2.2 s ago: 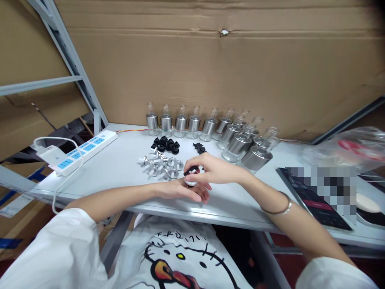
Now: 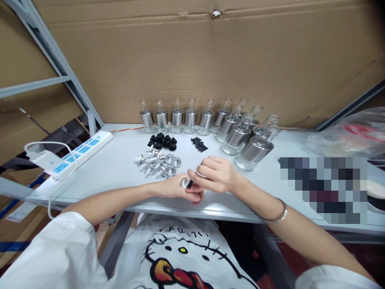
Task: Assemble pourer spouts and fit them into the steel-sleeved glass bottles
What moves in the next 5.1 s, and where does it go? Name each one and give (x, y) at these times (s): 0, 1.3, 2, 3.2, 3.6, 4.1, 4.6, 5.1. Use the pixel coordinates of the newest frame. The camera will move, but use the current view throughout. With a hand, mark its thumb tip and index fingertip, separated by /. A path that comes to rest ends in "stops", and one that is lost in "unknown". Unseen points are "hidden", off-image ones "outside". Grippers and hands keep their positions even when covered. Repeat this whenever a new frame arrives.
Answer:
silver metal pourer spout: (186, 184) (188, 187) (191, 194) (190, 187) stops
black spout cap: (190, 185) hidden hidden (202, 147) (203, 143) (203, 143) (203, 143) hidden
small black spout plug: hidden hidden (195, 182) (194, 174) (194, 171) (200, 159) (206, 149) (205, 154)
right hand: (186, 186)/(190, 177) (189, 182)/(193, 181) (192, 171)/(192, 178) (204, 147)/(205, 149) (197, 153)/(199, 159) (188, 167)/(203, 177) (205, 150)/(207, 153) (206, 157)/(206, 158)

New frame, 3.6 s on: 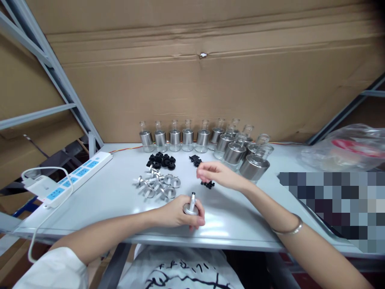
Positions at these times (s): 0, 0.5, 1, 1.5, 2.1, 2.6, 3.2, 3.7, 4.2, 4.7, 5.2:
silver metal pourer spout: (191, 208) (192, 211) (191, 210) (191, 211) (191, 210) (192, 210) (192, 211) (192, 199) (199, 189) (198, 195) (195, 193)
black ribbed pourer stopper: hidden hidden hidden hidden hidden hidden hidden hidden (192, 187) (191, 195) (189, 193)
small black spout plug: (194, 193) (200, 179) (204, 168) (204, 173) (204, 177) hidden hidden hidden hidden hidden hidden
left hand: (208, 226)/(201, 222) (208, 231)/(201, 226) (209, 229)/(202, 225) (210, 232)/(202, 226) (209, 230)/(203, 224) (209, 231)/(203, 225) (209, 230)/(199, 221) (207, 213)/(195, 211) (198, 191)/(192, 188) (192, 201)/(187, 191) (191, 197)/(186, 191)
right hand: (196, 174)/(198, 180) (187, 191)/(203, 200) (204, 169)/(206, 172) (206, 176)/(206, 178) (204, 176)/(204, 180) (197, 174)/(200, 184) (187, 196)/(201, 203) (191, 201)/(207, 205) (198, 187)/(210, 203) (197, 192)/(211, 207) (194, 189)/(206, 202)

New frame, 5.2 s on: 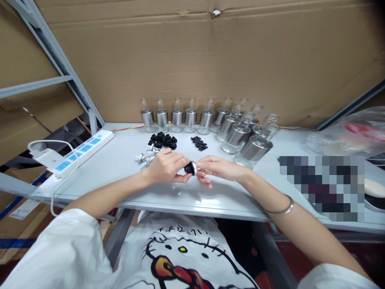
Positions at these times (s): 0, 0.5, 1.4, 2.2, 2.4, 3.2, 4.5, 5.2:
silver metal pourer spout: (195, 169) (187, 170) (190, 167) (194, 167) (191, 167) (193, 162) (186, 164) (186, 165)
black ribbed pourer stopper: (189, 169) (182, 171) (183, 166) (188, 167) (186, 167) (171, 150) (168, 132) (168, 133)
left hand: (190, 172)/(186, 167) (184, 175)/(178, 167) (183, 171)/(177, 164) (188, 170)/(183, 166) (187, 171)/(181, 165) (165, 144)/(168, 152) (166, 133)/(171, 130) (166, 132)/(170, 132)
right hand: (194, 164)/(205, 176) (189, 170)/(199, 183) (190, 173)/(197, 172) (190, 161)/(202, 170) (189, 162)/(199, 174) (199, 162)/(194, 159) (191, 164)/(185, 160) (191, 165)/(187, 164)

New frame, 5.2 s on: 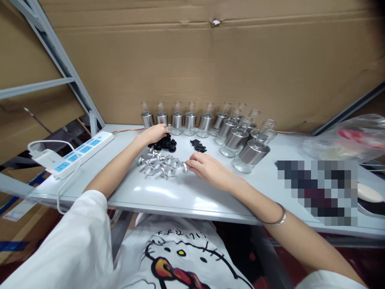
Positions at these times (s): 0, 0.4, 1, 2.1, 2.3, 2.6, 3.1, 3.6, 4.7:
silver metal pourer spout: (185, 167) (182, 174) (178, 173) hidden hidden hidden hidden hidden hidden
left hand: (166, 135)/(170, 135) (166, 134)/(171, 134) (162, 136)/(165, 134) (141, 168)/(153, 147) (142, 169)/(154, 145) (142, 169)/(152, 149) (155, 184)/(167, 154) (155, 161)/(156, 145) (159, 165)/(160, 153)
right hand: (190, 167)/(186, 166) (189, 175)/(190, 177) (186, 181)/(180, 169) (178, 181)/(176, 156) (179, 180)/(176, 157) (177, 178)/(174, 155) (178, 176)/(176, 157) stops

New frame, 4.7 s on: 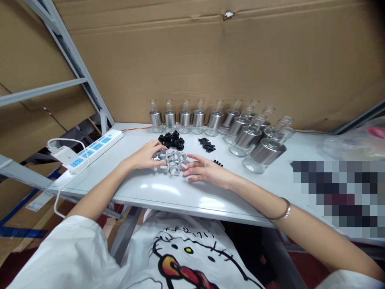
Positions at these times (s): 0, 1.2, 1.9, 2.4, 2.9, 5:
left hand: (168, 163)/(168, 151) (165, 163)/(168, 140) (165, 153)/(167, 140) (171, 129)/(174, 128) (214, 121)/(224, 96) (155, 117)/(165, 98)
right hand: (187, 171)/(186, 156) (189, 171)/(196, 168) (188, 167)/(188, 160) (282, 96)/(282, 95) (323, 101)/(297, 112) (267, 117)/(268, 130)

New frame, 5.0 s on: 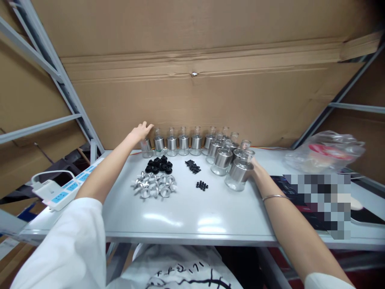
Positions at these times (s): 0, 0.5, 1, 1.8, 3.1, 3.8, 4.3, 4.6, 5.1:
silver metal pourer spout: hidden hidden hidden hidden (178, 182) (176, 186) (179, 181) (182, 172) (180, 177)
left hand: (145, 144)/(153, 128) (149, 137)/(141, 126) (144, 144)/(145, 143) (138, 144)/(143, 147) (175, 177)/(176, 179) (176, 182)/(176, 180) (177, 182)/(178, 179) (179, 175)/(176, 174) (179, 175)/(179, 174)
right hand: (237, 141)/(241, 152) (245, 138)/(242, 149) (259, 133)/(245, 140) (228, 146)/(225, 145) (178, 190)/(178, 187) (179, 187)/(178, 187) (180, 179)/(181, 182) (183, 170)/(184, 174) (179, 182)/(181, 185)

